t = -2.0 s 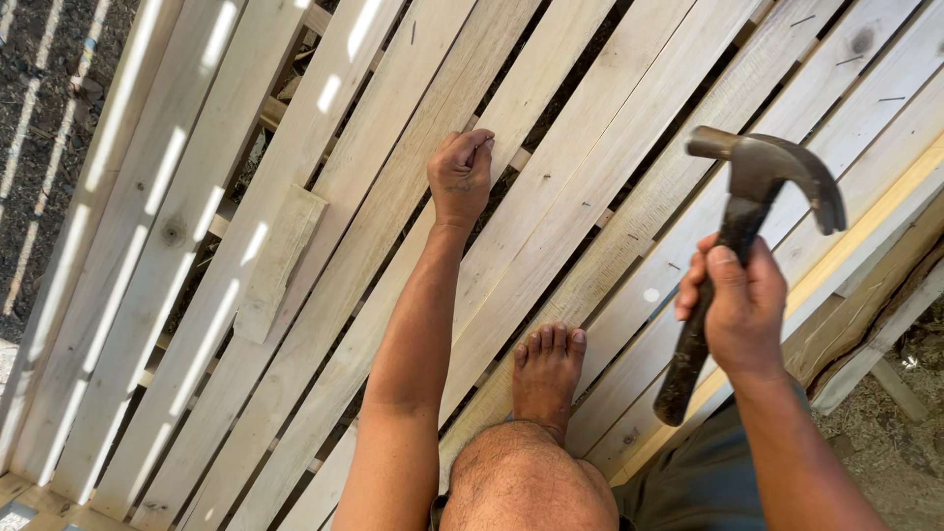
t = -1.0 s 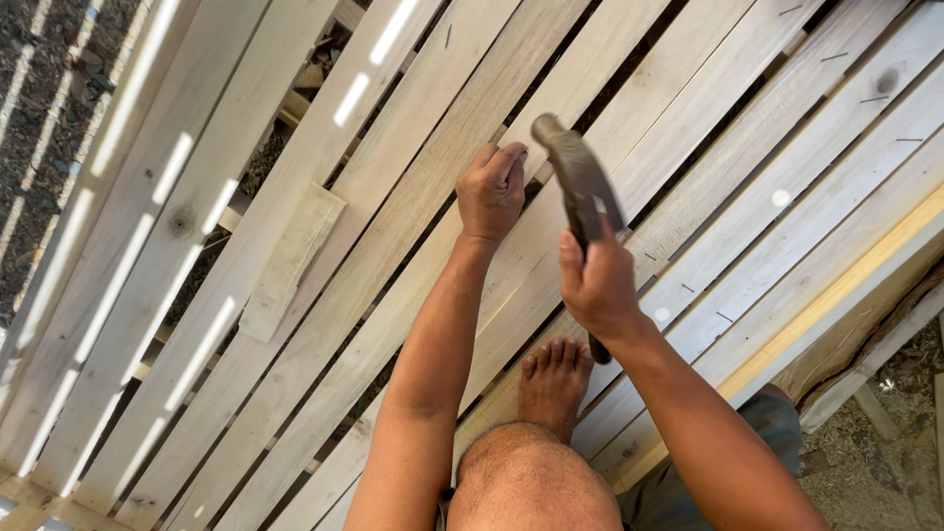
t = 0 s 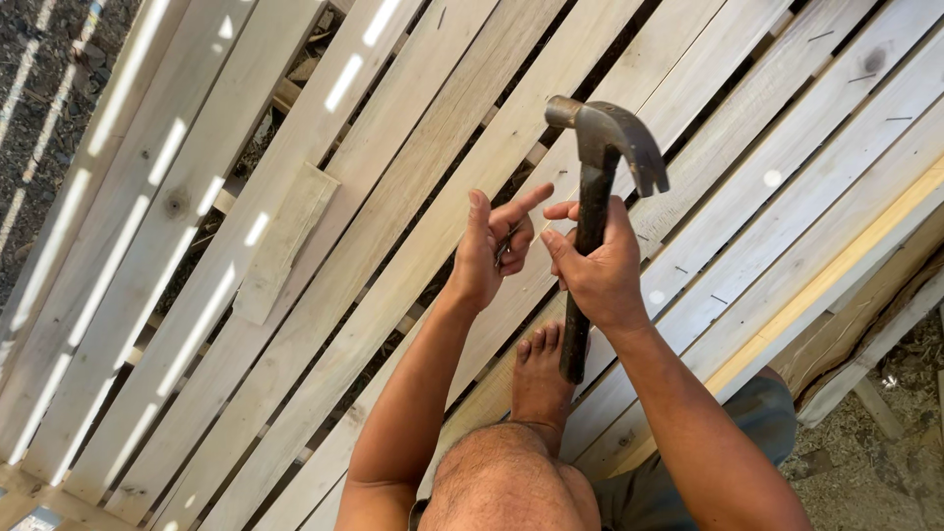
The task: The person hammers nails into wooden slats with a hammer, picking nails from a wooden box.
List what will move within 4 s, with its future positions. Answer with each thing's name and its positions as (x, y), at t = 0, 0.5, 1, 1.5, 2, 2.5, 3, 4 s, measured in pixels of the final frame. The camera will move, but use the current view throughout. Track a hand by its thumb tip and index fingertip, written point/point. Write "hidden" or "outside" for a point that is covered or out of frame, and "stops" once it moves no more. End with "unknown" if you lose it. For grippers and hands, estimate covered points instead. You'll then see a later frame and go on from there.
claw hammer with black handle: (594, 195) (591, 215) (615, 218) (610, 223) (587, 204) (543, 146) (521, 142) (580, 193)
small steel nail: hidden (540, 250) (561, 240) (470, 93) (464, 89) (468, 87) (466, 89) hidden
left hand: (469, 186)/(548, 186) (526, 219)/(561, 222) (553, 244)/(554, 245) (464, 99)/(465, 96) (461, 92)/(467, 92) (464, 90)/(467, 85) (463, 98)/(464, 87) (486, 199)/(557, 186)
right hand: (548, 230)/(573, 213) (551, 243)/(568, 235) (569, 236)/(582, 237) (571, 243)/(584, 242) (552, 235)/(564, 230) (521, 178)/(527, 162) (501, 164)/(513, 143) (541, 228)/(553, 216)

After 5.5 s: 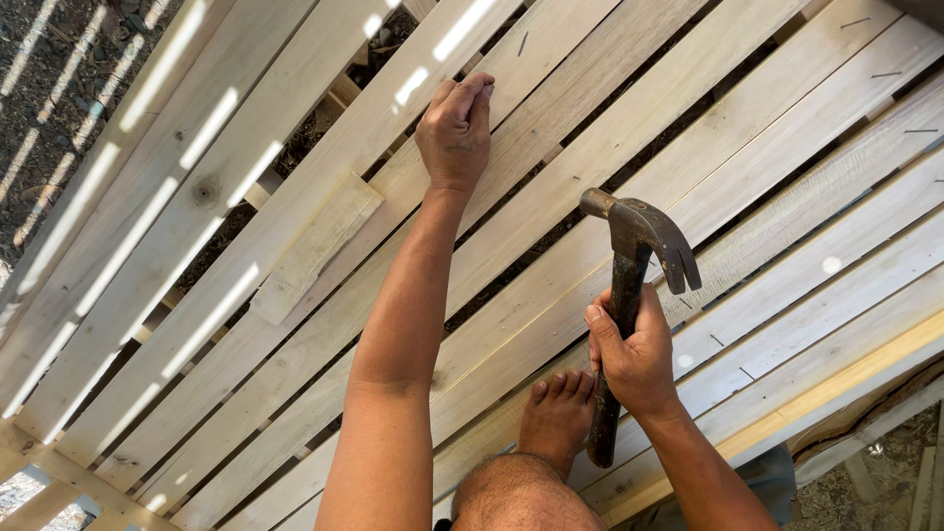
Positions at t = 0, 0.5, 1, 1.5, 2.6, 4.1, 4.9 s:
claw hammer with black handle: (628, 280) (597, 215) (539, 138) (597, 190) (736, 488) (564, 261) (579, 269)
small steel nail: hidden hidden hidden hidden hidden (491, 281) (454, 48)
left hand: (486, 84)/(489, 81) (492, 88)/(492, 85) (493, 90)/(492, 86) (488, 95)/(489, 94) (374, 445)/(403, 452) (487, 251)/(495, 271) (447, 46)/(453, 44)
right hand: (592, 309)/(602, 308) (579, 228)/(580, 236) (523, 154)/(544, 152) (579, 235)/(582, 225) (698, 507)/(703, 496) (501, 277)/(526, 273) (534, 284)/(549, 277)

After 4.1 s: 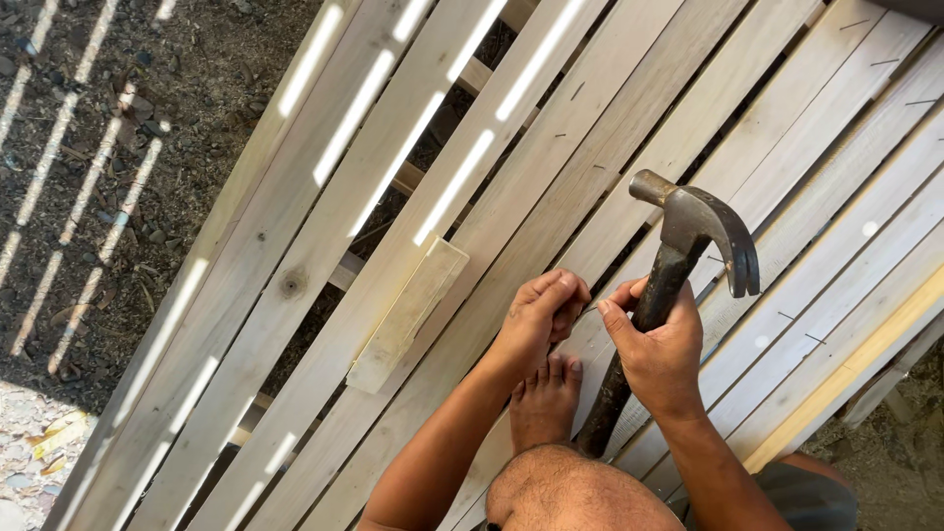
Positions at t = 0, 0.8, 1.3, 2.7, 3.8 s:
claw hammer with black handle: (667, 277) (669, 281) (640, 249) (588, 157) (628, 241)
small steel nail: (588, 307) (506, 98) (504, 58) (500, 57) hidden
left hand: (574, 279)/(584, 296) (500, 97)/(504, 94) (498, 59)/(501, 55) (487, 72)/(491, 72) (559, 277)/(567, 278)
right hand: (604, 303)/(631, 294) (628, 303)/(639, 294) (607, 272)/(616, 276) (559, 187)/(571, 168) (586, 274)/(611, 258)

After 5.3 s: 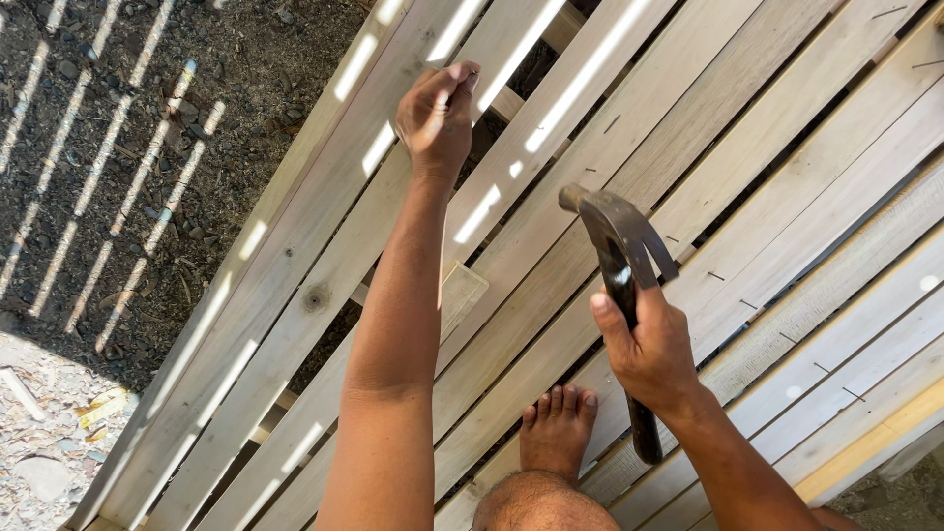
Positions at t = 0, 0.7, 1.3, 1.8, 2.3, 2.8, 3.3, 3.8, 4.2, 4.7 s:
claw hammer with black handle: (622, 277) (531, 116) (698, 425) (756, 525) outside outside outside outside outside outside
small steel nail: (475, 71) (469, 69) hidden hidden hidden hidden hidden hidden outside hidden
small steel nail: hidden hidden hidden hidden hidden hidden hidden outside outside (713, 428)
left hand: (470, 74)/(473, 74) (470, 70)/(470, 67) (478, 208)/(494, 199) (747, 521)/(724, 484) outside outside outside/(650, 520) outside outside (717, 428)/(713, 425)
right hand: (594, 295)/(603, 283) (515, 146)/(531, 128) (660, 423)/(664, 434) outside/(721, 521) outside outside outside/(639, 515) outside/(711, 530) outside outside

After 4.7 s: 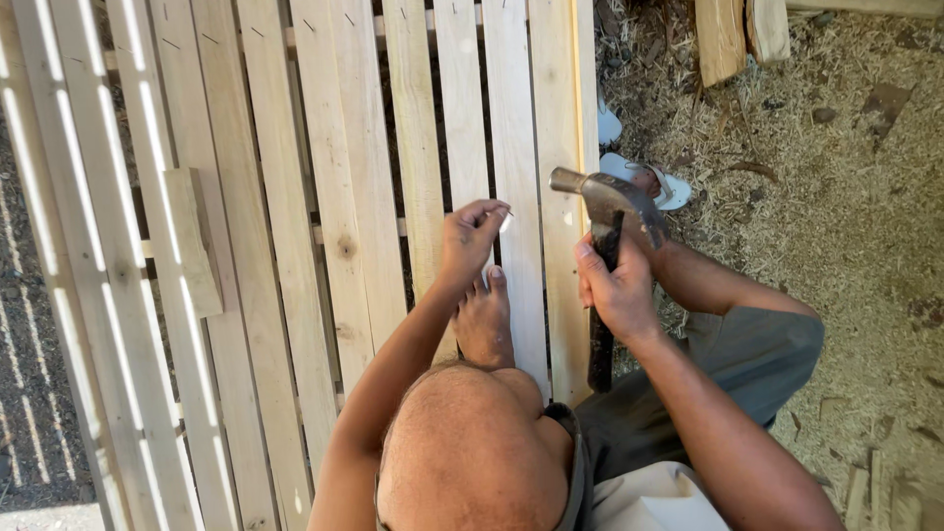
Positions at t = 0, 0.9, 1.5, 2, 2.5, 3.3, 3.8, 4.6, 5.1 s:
claw hammer with black handle: (606, 242) (605, 194) (546, 226) (556, 218) (621, 216) (514, 244) (478, 166) (530, 141) (550, 194)
small steel nail: (509, 212) (509, 193) (510, 200) (513, 193) hidden hidden hidden hidden hidden
small steel nail: hidden hidden hidden hidden hidden hidden (452, 203) (455, 164) (468, 156)
left hand: (507, 210)/(512, 210) (504, 197)/(506, 193) (508, 204)/(509, 195) (506, 207)/(507, 202) (468, 191)/(523, 215) (466, 231)/(519, 258) (441, 211)/(450, 211) (453, 162)/(454, 158) (464, 156)/(467, 153)
right hand: (582, 248)/(586, 250) (580, 218)/(585, 198) (543, 241)/(561, 232) (542, 245)/(556, 224) (583, 240)/(600, 220) (503, 275)/(500, 238) (452, 187)/(461, 172) (505, 153)/(521, 154) (527, 198)/(538, 201)

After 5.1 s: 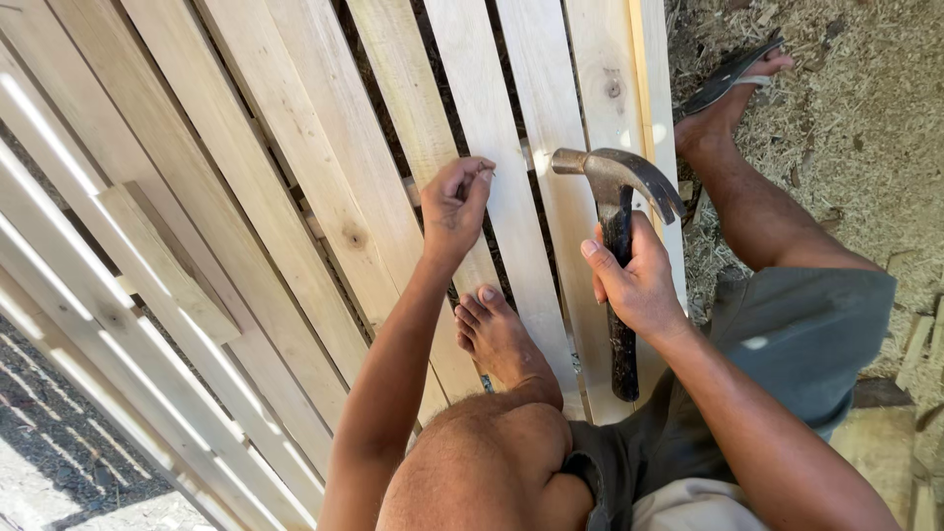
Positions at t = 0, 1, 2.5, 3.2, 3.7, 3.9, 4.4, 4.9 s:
claw hammer with black handle: (617, 233) (569, 204) (569, 229) (543, 218) (534, 216) (546, 215) (571, 212) (609, 200)
small steel nail: (491, 173) (527, 221) hidden hidden hidden hidden hidden hidden
bunch of small nails: hidden hidden hidden (485, 221) (484, 223) (462, 216) hidden hidden
small steel nail: hidden hidden hidden hidden hidden (498, 224) (531, 228) (479, 154)
left hand: (487, 173)/(489, 168) (517, 223)/(522, 216) outside (484, 201)/(485, 181) (472, 203)/(480, 187) (475, 208)/(480, 195) (522, 219)/(525, 221) (477, 159)/(477, 150)
right hand: (587, 244)/(600, 242) (531, 225)/(549, 211) (543, 252)/(553, 246) (500, 235)/(522, 221) (501, 235)/(519, 224) (509, 230)/(528, 220) (536, 229)/(556, 218) (577, 211)/(591, 207)

